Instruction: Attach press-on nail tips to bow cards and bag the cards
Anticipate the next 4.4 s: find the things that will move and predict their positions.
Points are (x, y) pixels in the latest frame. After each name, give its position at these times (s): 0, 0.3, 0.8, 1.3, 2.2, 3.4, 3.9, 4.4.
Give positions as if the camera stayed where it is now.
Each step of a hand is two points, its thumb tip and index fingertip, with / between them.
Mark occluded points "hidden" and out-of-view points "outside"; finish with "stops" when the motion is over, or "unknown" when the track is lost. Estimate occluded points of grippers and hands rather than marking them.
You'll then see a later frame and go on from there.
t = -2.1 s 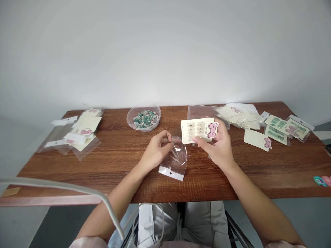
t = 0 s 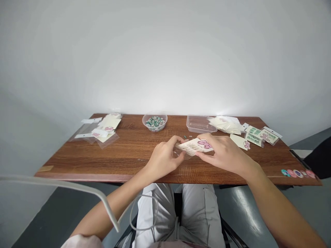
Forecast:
cream bow card with ten nail tips: (194, 146) (191, 145) (189, 145) (185, 145) (180, 156) (181, 137) (178, 135) (183, 138)
clear plastic bag with white header: (185, 153) (185, 152) (184, 152) (183, 153) (179, 158) (181, 139) (177, 137) (182, 140)
left hand: (183, 152)/(184, 146) (182, 152)/(183, 146) (183, 151)/(185, 146) (186, 149)/(184, 144) (183, 137)/(184, 142) (180, 125)/(177, 122) (180, 127)/(176, 122) (179, 129)/(178, 129)
right hand: (198, 150)/(196, 142) (197, 148)/(193, 140) (193, 149)/(188, 141) (189, 151)/(184, 139) (185, 144)/(187, 150) (186, 128)/(185, 131) (185, 127)/(184, 130) (187, 130)/(187, 133)

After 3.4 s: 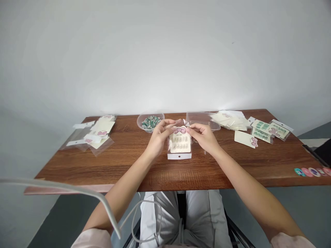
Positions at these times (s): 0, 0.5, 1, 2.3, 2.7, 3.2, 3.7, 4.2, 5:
cream bow card with ten nail tips: (180, 141) (176, 137) (181, 139) (185, 144) (185, 145) (185, 146) (185, 148) (182, 146) (182, 148)
clear plastic bag with white header: (180, 143) (176, 139) (181, 142) (186, 149) (185, 150) (185, 151) (185, 152) (182, 150) (181, 150)
left hand: (177, 128)/(174, 124) (178, 128)/(174, 123) (177, 131)/(176, 130) (177, 134)/(181, 133) (176, 135)/(179, 135) (176, 135)/(176, 140) (174, 135)/(174, 140) (171, 133)/(170, 140) (184, 140)/(173, 137)
right hand: (185, 130)/(184, 132) (184, 128)/(183, 131) (187, 132)/(187, 134) (191, 133)/(188, 132) (192, 135)/(190, 135) (194, 136)/(191, 139) (195, 138)/(192, 141) (196, 138)/(193, 143) (183, 142)/(185, 137)

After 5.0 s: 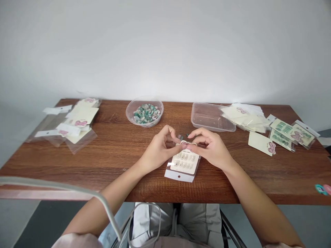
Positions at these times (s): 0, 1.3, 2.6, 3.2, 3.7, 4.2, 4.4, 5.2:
cream bow card with ten nail tips: (185, 159) (185, 161) hidden (284, 129) stops
clear plastic bag with white header: (183, 163) (185, 165) hidden (283, 128) stops
cream card with pink bow: (262, 143) (262, 143) (262, 143) (264, 143) (264, 143) (269, 174) (266, 176) (256, 187)
left hand: (187, 146)/(172, 140) (182, 147)/(179, 139) (181, 138)/(179, 136) (181, 139)/(179, 138) (181, 139)/(180, 138) (182, 142)/(181, 141) (183, 143)/(182, 141) (182, 139)/(180, 138)
right hand: (185, 147)/(188, 140) (192, 153)/(185, 145) unknown

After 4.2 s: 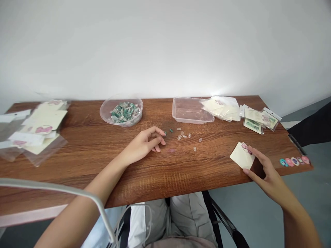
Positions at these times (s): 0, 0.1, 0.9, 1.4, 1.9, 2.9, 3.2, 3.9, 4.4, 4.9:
cream card with pink bow: (243, 156) (240, 158) (233, 171) (224, 173) (146, 137) (144, 129) (144, 129) (144, 129) (145, 129) (147, 131)
beige press-on nail tip: (179, 137) (179, 137) (179, 137) (179, 137) hidden hidden hidden (175, 139) (174, 142) (173, 137)
left hand: (164, 137)/(164, 137) (165, 138)/(164, 137) (163, 134)/(162, 134) (164, 135)/(164, 135) (146, 121)/(166, 124) (138, 113)/(155, 118) (138, 113)/(156, 119) (138, 114)/(156, 119) (137, 115)/(157, 119) (141, 116)/(161, 122)
right hand: (245, 168)/(252, 147) (244, 171)/(248, 150) (234, 177)/(237, 153) (229, 177)/(240, 149) (162, 148)/(150, 114) (180, 138)/(181, 141) (179, 137)/(179, 142) (179, 139)/(179, 141) (176, 143)/(177, 142) (176, 137)/(176, 139)

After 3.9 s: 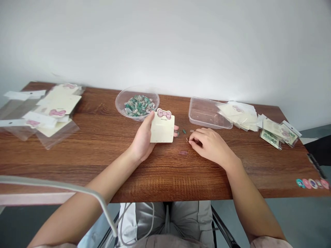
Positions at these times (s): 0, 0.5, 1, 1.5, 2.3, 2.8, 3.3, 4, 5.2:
cream card with pink bow: (162, 127) (163, 127) (166, 130) (177, 143) (178, 144) (178, 145) (179, 146) (174, 140) (169, 134)
beige press-on nail tip: (187, 141) (186, 143) (187, 139) (178, 145) (177, 144) (176, 144) hidden hidden hidden
left hand: (156, 109)/(173, 117) (155, 110)/(173, 118) (159, 113)/(177, 121) (173, 126)/(192, 135) (174, 130)/(190, 139) (176, 130)/(192, 144) (183, 137)/(189, 148) (173, 135)/(188, 134) (169, 129)/(181, 127)
right hand: (191, 141)/(191, 143) (188, 145)/(189, 144) (190, 139)/(189, 141) (180, 145)/(179, 143) (179, 145)/(177, 143) (179, 144)/(177, 144) (177, 146)/(179, 148) (212, 126)/(207, 128) (205, 141)/(200, 142)

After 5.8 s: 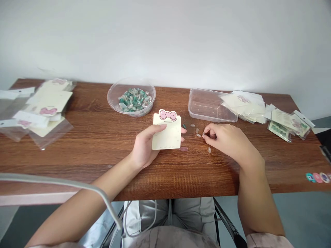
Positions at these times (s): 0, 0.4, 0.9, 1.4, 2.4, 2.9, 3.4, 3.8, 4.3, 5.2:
cream card with pink bow: (167, 131) (166, 131) (167, 131) (166, 130) (174, 140) (177, 142) (177, 143) (177, 143) (178, 144) (166, 128)
beige press-on nail tip: (204, 134) (204, 135) (205, 133) (205, 133) (184, 142) (178, 143) (176, 143) (176, 142) hidden hidden
left hand: (167, 125)/(180, 123) (167, 125)/(180, 124) (167, 124)/(181, 125) (167, 123)/(180, 124) (171, 120)/(191, 128) (173, 125)/(192, 132) (174, 126)/(193, 132) (173, 125)/(193, 132) (184, 144)/(187, 148) (167, 125)/(176, 116)
right hand: (206, 136)/(207, 137) (207, 137)/(207, 136) (209, 135)/(206, 137) (208, 134)/(209, 134) (187, 142)/(187, 144) (179, 144)/(181, 144) (179, 144)/(180, 144) (179, 143)/(178, 143) (180, 145)/(176, 142) (208, 131)/(203, 131)

